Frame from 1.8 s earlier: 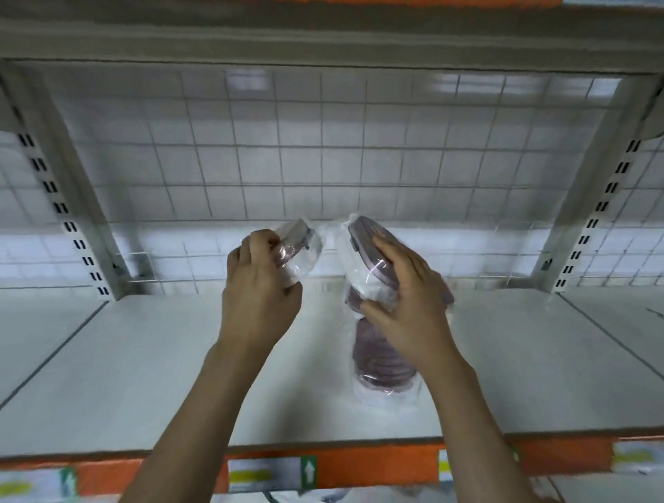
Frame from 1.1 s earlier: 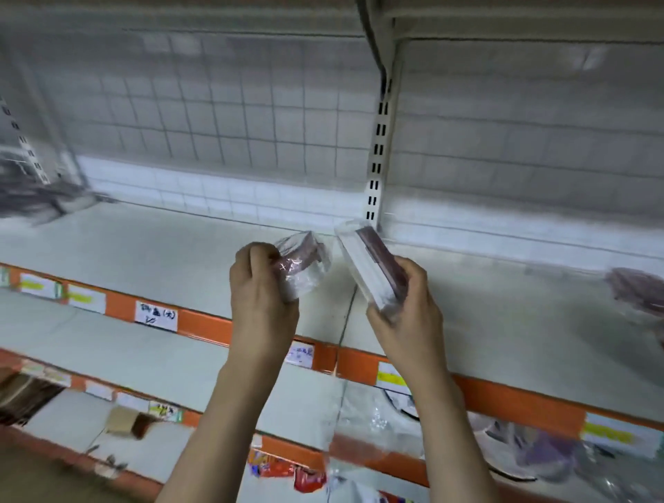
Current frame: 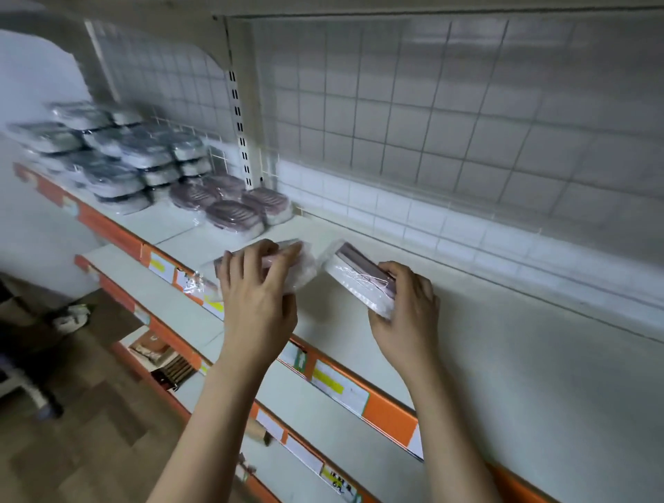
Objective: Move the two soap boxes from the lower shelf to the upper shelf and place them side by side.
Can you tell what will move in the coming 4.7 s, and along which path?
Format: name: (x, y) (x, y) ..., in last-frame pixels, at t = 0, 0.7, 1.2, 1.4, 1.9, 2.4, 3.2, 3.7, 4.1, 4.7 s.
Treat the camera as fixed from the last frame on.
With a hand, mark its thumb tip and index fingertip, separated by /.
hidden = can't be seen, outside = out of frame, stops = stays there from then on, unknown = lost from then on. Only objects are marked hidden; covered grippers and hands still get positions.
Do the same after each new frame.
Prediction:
wrapped purple and white soap box: (272, 267) (57, 211) (89, 200) (106, 199) (107, 197) (95, 194) (160, 223) stops
wrapped purple and white soap box: (361, 278) (214, 252) (196, 243) stops
left hand: (276, 295)/(289, 242) (111, 246)/(107, 201) (129, 225)/(143, 210) (148, 240)/(154, 211) (148, 226)/(163, 222) (144, 228)/(161, 218) (295, 342)/(305, 320) (397, 404)/(399, 379) (507, 465)/(510, 433) outside
right hand: (377, 312)/(380, 268) (206, 274)/(205, 235) (183, 262)/(185, 226) (166, 249)/(183, 226) (168, 236)/(186, 228) (165, 238)/(186, 229) (377, 358)/(396, 326) (511, 461)/(539, 418) outside outside

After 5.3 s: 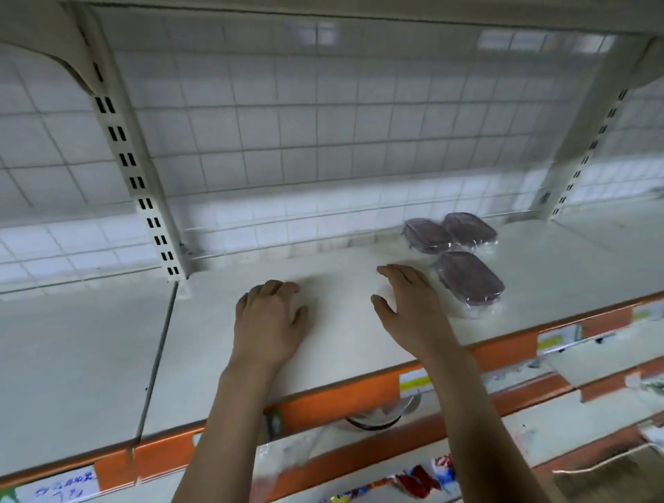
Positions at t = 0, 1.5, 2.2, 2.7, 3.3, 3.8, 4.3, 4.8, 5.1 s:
wrapped purple and white soap box: (427, 235) (421, 211) (165, 305) outside outside hidden hidden outside outside
wrapped purple and white soap box: (470, 230) (481, 208) (276, 276) outside outside outside outside outside outside
left hand: (302, 309)/(294, 291) (452, 220)/(451, 210) (218, 350)/(174, 286) outside outside unknown
right hand: (377, 295)/(379, 267) (486, 223)/(470, 197) (286, 319)/(280, 258) outside outside outside outside outside outside

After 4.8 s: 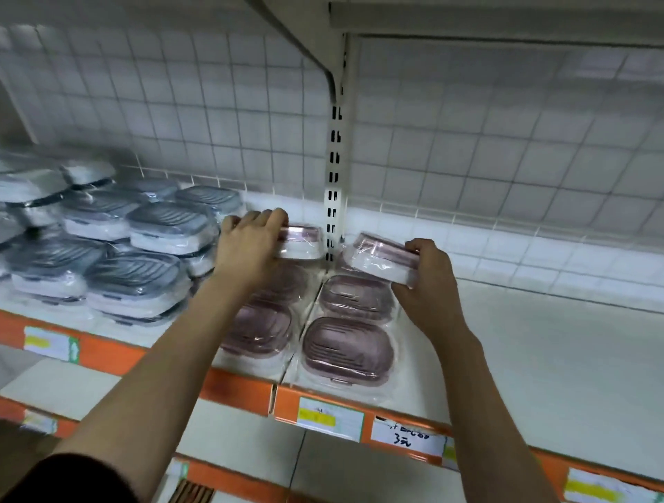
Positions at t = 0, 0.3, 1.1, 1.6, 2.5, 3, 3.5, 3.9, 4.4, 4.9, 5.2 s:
wrapped purple and white soap box: (382, 258) (365, 248) (364, 249) (363, 249) (371, 251) stops
left hand: (274, 246)/(278, 223) (270, 241)/(283, 216) (302, 254)/(296, 228) (302, 251)/(295, 227) (333, 260)/(316, 234) (531, 419)/(503, 377) (650, 473)/(605, 424) outside outside outside outside
right hand: (396, 283)/(404, 250) (379, 270)/(385, 244) (358, 260)/(369, 235) (357, 259)/(368, 239) (389, 294)/(404, 261) (540, 403)/(537, 357) outside outside outside outside outside

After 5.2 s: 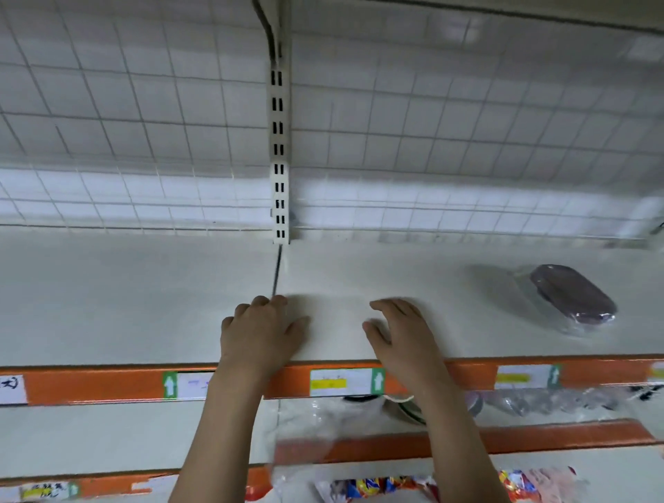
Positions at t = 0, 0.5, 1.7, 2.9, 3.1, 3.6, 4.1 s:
wrapped purple and white soap box: (572, 298) (610, 292) (327, 292) outside outside outside outside
left hand: (305, 315)/(285, 309) (481, 333)/(456, 311) (248, 364)/(225, 338) outside outside outside outside
right hand: (368, 325)/(372, 312) (543, 304)/(542, 271) (297, 345)/(307, 285) outside outside outside outside

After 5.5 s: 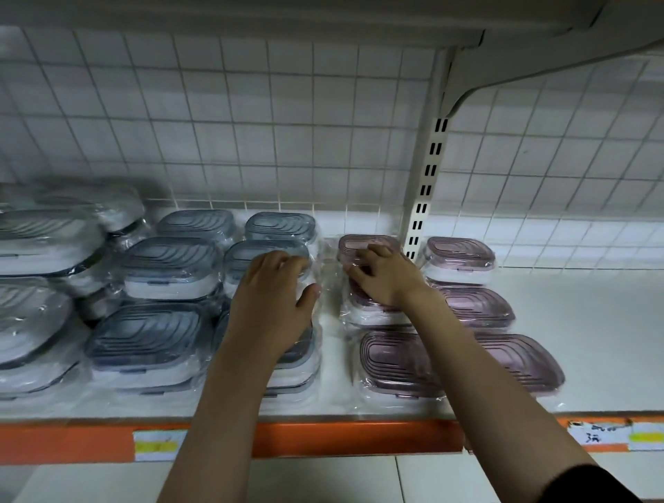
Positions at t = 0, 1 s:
left hand: (314, 282)/(305, 260) (300, 335)/(290, 298)
right hand: (346, 264)/(356, 247) (360, 306)/(373, 295)

